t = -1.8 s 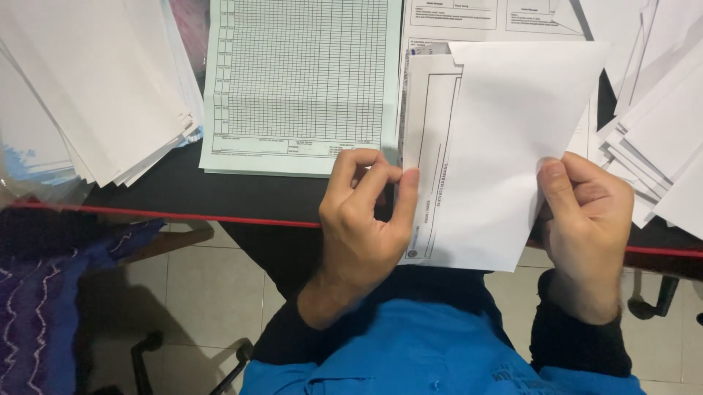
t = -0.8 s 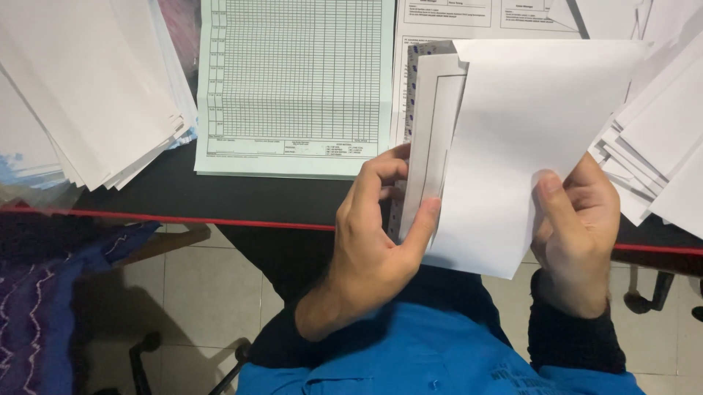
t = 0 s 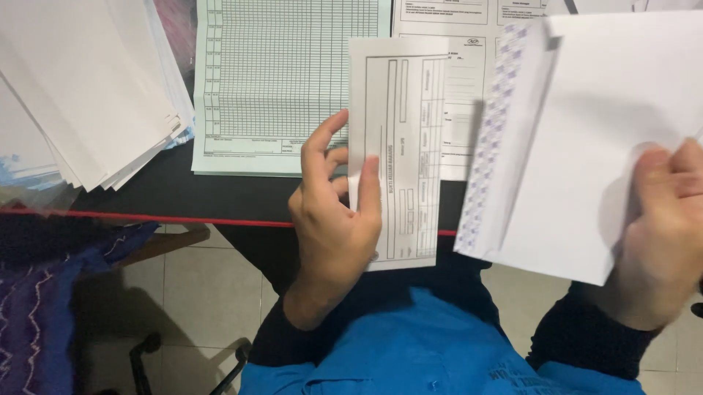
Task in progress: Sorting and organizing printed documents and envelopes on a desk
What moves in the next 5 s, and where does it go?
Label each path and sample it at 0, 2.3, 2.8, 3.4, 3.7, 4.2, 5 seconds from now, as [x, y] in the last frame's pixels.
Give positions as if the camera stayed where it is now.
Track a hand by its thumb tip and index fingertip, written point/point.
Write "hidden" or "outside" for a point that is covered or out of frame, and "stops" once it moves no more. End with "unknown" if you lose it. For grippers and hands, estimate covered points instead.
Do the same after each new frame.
white envelope: [582, 148] [86, 69] [75, 75] [71, 69] stops
creased white printed form: [398, 154] [413, 140] [413, 140] [392, 147] [375, 140] [491, 155] [463, 126]
left hand: [374, 162]/[341, 119] [132, 139]/[99, 104] [107, 145]/[78, 107] [331, 279]/[339, 215] [347, 224]/[344, 218] [421, 279]/[420, 249] [365, 196]/[355, 188]

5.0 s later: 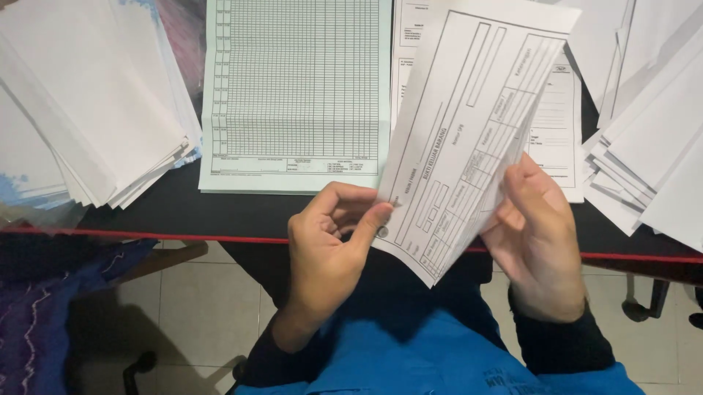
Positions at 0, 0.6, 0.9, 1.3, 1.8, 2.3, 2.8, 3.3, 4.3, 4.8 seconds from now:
creased white printed form: [475, 140] [426, 142] [400, 139] [393, 143] [397, 142] [396, 140] [398, 142] [399, 139] [403, 131] [411, 140]
left hand: [388, 209]/[377, 201] [259, 177]/[255, 187] [278, 165]/[255, 157] [487, 255]/[478, 212] [492, 247]/[484, 209] [478, 222]/[481, 206] [462, 256]/[459, 231] [430, 281]/[427, 220] [369, 267]/[322, 213] [367, 270]/[324, 217]
right hand: [511, 170]/[487, 147] [548, 149]/[552, 129] [531, 156]/[545, 160] [526, 163]/[567, 100] [539, 143]/[573, 97] [477, 178]/[470, 117] [473, 184]/[474, 78] [435, 212]/[390, 161] [338, 222]/[302, 190] [340, 122]/[317, 98]

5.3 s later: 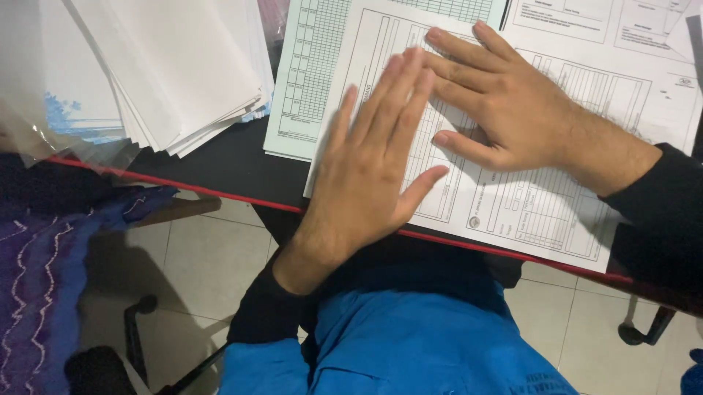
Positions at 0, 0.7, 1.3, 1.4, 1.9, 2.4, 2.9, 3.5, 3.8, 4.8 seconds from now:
creased white printed form: [483, 140] [487, 131] [489, 134] [490, 132] [487, 133] [482, 130] [483, 132] [485, 131] [484, 132] [460, 109]
left hand: [450, 166]/[429, 74] [457, 188]/[438, 77] [455, 189]/[425, 74] [454, 188]/[423, 72] [442, 189]/[457, 88] [422, 212]/[457, 55] [421, 210]/[456, 44] [426, 202]/[454, 34] [423, 64]/outside [369, 31]/outside
right hand: [435, 142]/[409, 71] [497, 211]/[486, 100] [553, 245]/[580, 131] [561, 252]/[590, 139] [550, 233]/[586, 148] [536, 240]/[564, 149] [539, 238]/[554, 129] [552, 259]/[587, 122] [553, 263]/[586, 121] [564, 281]/[563, 158]

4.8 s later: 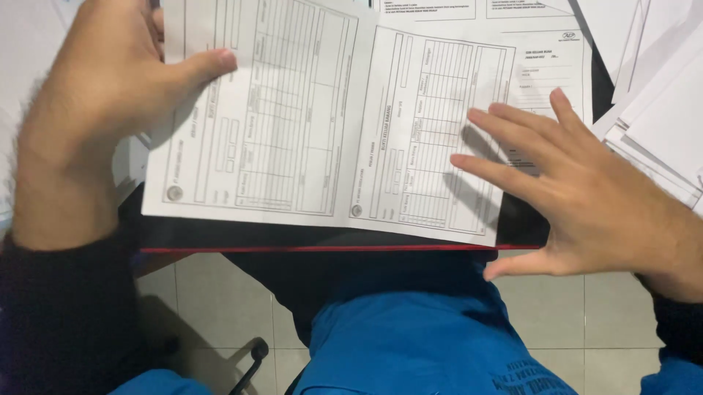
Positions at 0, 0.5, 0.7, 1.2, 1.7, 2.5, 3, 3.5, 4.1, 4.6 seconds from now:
creased white printed form: [357, 118] [375, 83] [379, 88] [405, 90] [430, 91] [467, 66] [478, 60] [494, 54] [489, 58] [488, 57]
left hand: [232, 60]/[212, 24] [232, 29]/[210, 52] outside [319, 43]/outside [360, 24]/outside outside outside unknown
right hand: [492, 280]/[458, 156] [525, 204]/[544, 159] [527, 168]/[529, 148] [484, 220]/[480, 209] [458, 224]/[472, 193] [510, 198]/[484, 182] [507, 191]/[479, 172] [493, 198]/[467, 170] [461, 211]/[462, 173] [441, 222]/[452, 169]

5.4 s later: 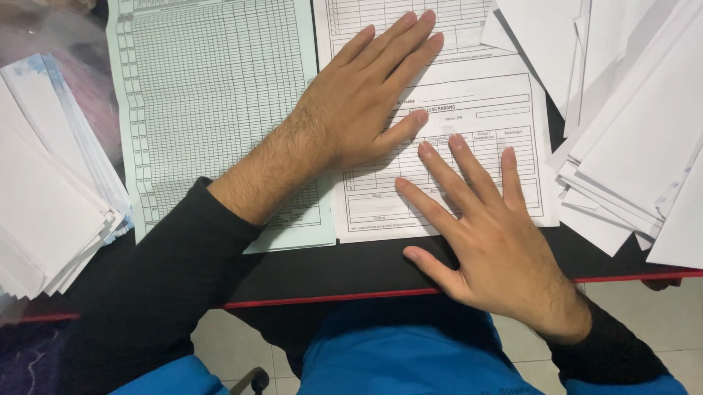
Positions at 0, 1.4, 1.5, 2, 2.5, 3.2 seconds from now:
creased white printed form: [428, 79] [453, 71] stops
white envelope: [683, 214] [683, 214] [683, 214] outside outside [352, 206]
left hand: [423, 116]/[439, 38] [437, 117]/[441, 11] [437, 118]/[442, 11] [440, 149]/[446, 5] [452, 142]/outside [374, 236]/[342, 218]
right hand: [404, 253]/[399, 179] [400, 290]/[409, 199] [414, 299]/[426, 211] outside outside [452, 246]/[468, 186]

